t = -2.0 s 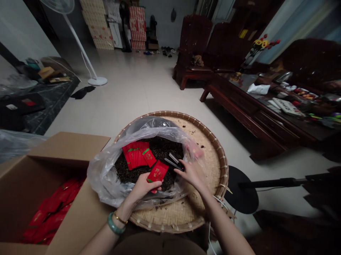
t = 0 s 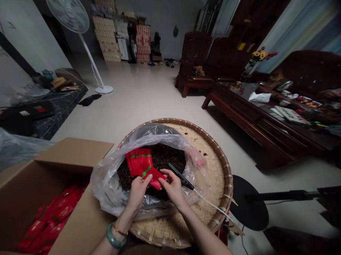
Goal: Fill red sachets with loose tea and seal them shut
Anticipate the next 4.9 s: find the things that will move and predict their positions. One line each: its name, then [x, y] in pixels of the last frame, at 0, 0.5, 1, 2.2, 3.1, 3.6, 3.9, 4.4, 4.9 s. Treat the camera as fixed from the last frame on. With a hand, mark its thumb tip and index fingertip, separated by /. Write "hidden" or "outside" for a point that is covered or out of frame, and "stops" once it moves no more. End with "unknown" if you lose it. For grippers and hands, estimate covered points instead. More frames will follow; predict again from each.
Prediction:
red sachet with green stripe: [155, 176] [160, 183] [160, 184] [160, 187] [159, 186] [158, 190] [159, 187] [158, 187] [145, 181]
left hand: [153, 175]/[152, 178] [156, 183]/[156, 180] [158, 183]/[157, 181] [157, 186]/[157, 183] [156, 186]/[159, 182] [152, 181]/[158, 180] [152, 186]/[151, 174] [154, 190]/[158, 178] [147, 184]/[145, 174]
right hand: [159, 178]/[159, 171] [167, 174]/[164, 167] [169, 177]/[166, 167] [168, 180]/[165, 180] [165, 189]/[158, 184] [166, 188]/[156, 187] [167, 183]/[158, 189] [172, 179]/[163, 187] [164, 187]/[160, 171]

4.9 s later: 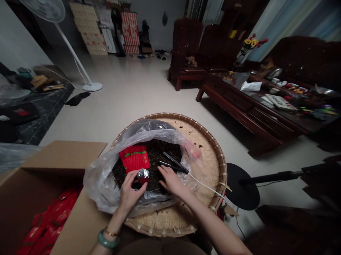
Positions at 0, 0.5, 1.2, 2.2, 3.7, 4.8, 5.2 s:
red sachet with green stripe: [142, 178] [142, 178] [142, 177] [145, 177] [154, 179] stops
handful of loose tea leaves: hidden hidden [155, 177] [165, 174] [172, 169] [163, 171] [156, 172]
left hand: [144, 181]/[141, 171] [144, 180]/[142, 172] [144, 180]/[142, 172] [147, 180]/[145, 172] [153, 183]/[152, 171] [156, 182]/[156, 170] [155, 181]/[154, 166]
right hand: [161, 181]/[157, 167] [154, 188]/[152, 175] [156, 182]/[152, 177] [166, 167]/[162, 164] [176, 158]/[172, 158] [173, 163]/[161, 163] [169, 168]/[158, 165]

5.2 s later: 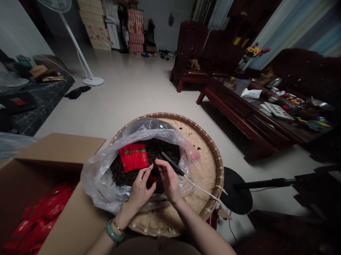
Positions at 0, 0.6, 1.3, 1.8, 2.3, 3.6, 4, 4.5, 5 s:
black handheld heat sealer: [173, 164] [173, 164] [173, 164] [173, 164] [173, 164] [169, 160] [171, 173] [166, 173] [164, 173]
red sachet with green stripe: [152, 178] [151, 179] [150, 181] [153, 179] [156, 185] [152, 183] [152, 183] [152, 185] [151, 186]
left hand: [153, 180]/[153, 165] [152, 182]/[148, 165] [152, 182]/[149, 165] [154, 184]/[149, 165] [159, 190]/[157, 186] [158, 185]/[156, 181] stops
right hand: [169, 167]/[158, 164] [156, 182]/[152, 170] [159, 175]/[156, 169] [159, 177]/[154, 174] [155, 172]/[159, 178] [169, 166]/[170, 155] [171, 179]/[168, 169] [166, 178]/[163, 171] [163, 180]/[160, 173]

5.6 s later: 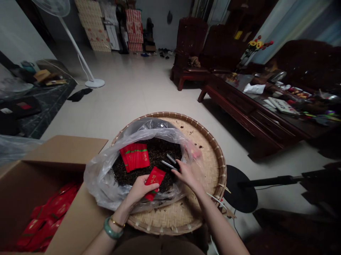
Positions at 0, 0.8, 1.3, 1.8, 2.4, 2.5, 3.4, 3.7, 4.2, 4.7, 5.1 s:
red sachet with green stripe: [143, 156] [143, 156] [143, 156] [143, 156] [143, 156] [143, 156] [153, 171] [153, 171] [152, 172] [156, 175] [158, 179]
left hand: [161, 184]/[157, 183] [163, 193]/[159, 190] [161, 190]/[158, 183] [159, 188]/[156, 182] [139, 166]/[139, 160] [138, 166]/[139, 159] [150, 173]/[151, 172] [155, 174]/[155, 174] [155, 175]/[155, 175] [150, 172]/[154, 170] [151, 174]/[156, 173]
right hand: [173, 168]/[174, 161] [160, 166]/[163, 173] [174, 162]/[170, 163] [172, 170]/[170, 166] [169, 171]/[168, 164] [159, 173]/[159, 165] [161, 165]/[159, 157] [163, 167]/[161, 158] [164, 166]/[161, 163] [164, 174]/[162, 172] [160, 182]/[158, 179]

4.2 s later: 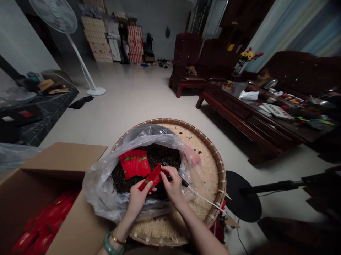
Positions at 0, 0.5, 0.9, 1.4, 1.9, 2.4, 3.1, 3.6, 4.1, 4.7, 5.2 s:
red sachet with green stripe: [151, 178] [155, 181] [157, 186] [158, 192] [155, 190] [148, 186] [148, 187] [145, 186] [133, 182] [136, 182] [136, 181]
left hand: [154, 181]/[154, 181] [149, 179]/[153, 176] [150, 180]/[155, 179] [149, 185]/[151, 179] [151, 194]/[156, 181] [148, 191]/[149, 176] [145, 192]/[150, 180] [146, 189]/[147, 179] [137, 185]/[133, 175] [139, 185]/[135, 176] [140, 185]/[137, 176]
right hand: [163, 172]/[160, 168] [163, 181]/[161, 179] [159, 189]/[157, 185] [161, 192]/[154, 193] [165, 185]/[154, 190] [153, 184]/[152, 180] [155, 182]/[156, 186] [157, 180]/[152, 184] [151, 194]/[142, 179] [148, 194]/[142, 185] [150, 191]/[144, 184]

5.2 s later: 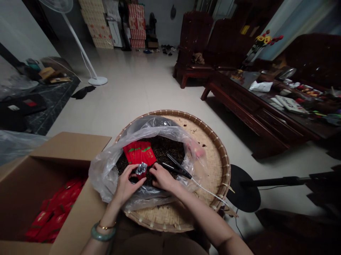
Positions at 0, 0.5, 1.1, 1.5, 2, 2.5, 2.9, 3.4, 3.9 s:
red sachet with green stripe: [141, 172] [141, 172] [144, 172] [147, 172] [154, 174] [158, 173] [157, 174] [157, 174] [156, 177]
handful of loose tea leaves: hidden [160, 171] [165, 171] [167, 171] [172, 169] [171, 166] [170, 167] [164, 170] hidden
left hand: [144, 176]/[141, 167] [145, 175]/[141, 166] [148, 176]/[145, 166] [149, 176]/[146, 167] [154, 177]/[154, 168] [159, 178]/[159, 167] [160, 178]/[159, 167] [160, 177]/[158, 167] [159, 177]/[159, 163]
right hand: [153, 182]/[148, 175] [157, 175]/[154, 170] [168, 165]/[163, 163] [167, 165]/[163, 162] [172, 161]/[169, 158] [181, 157]/[172, 155] [180, 160]/[170, 157] [175, 164]/[165, 159] [177, 164]/[170, 159]

